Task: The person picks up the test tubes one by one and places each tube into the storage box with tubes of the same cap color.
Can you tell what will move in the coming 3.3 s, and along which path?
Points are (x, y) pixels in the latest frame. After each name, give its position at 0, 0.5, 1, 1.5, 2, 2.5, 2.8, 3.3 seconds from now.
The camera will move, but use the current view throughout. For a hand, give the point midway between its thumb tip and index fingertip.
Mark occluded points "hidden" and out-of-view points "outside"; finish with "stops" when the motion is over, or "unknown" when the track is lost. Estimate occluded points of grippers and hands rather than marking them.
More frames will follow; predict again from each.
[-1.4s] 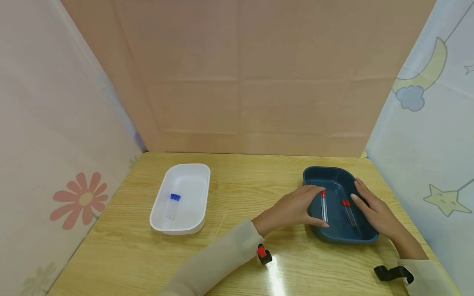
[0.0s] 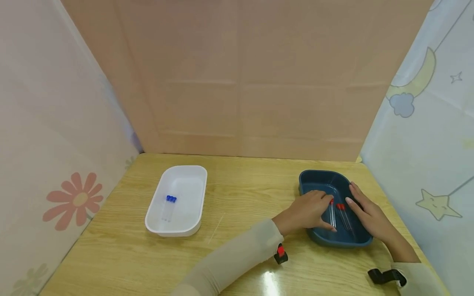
left hand: (341, 216) (345, 221) (344, 223) (344, 224) (344, 226) (345, 226) (351, 218) (344, 207)

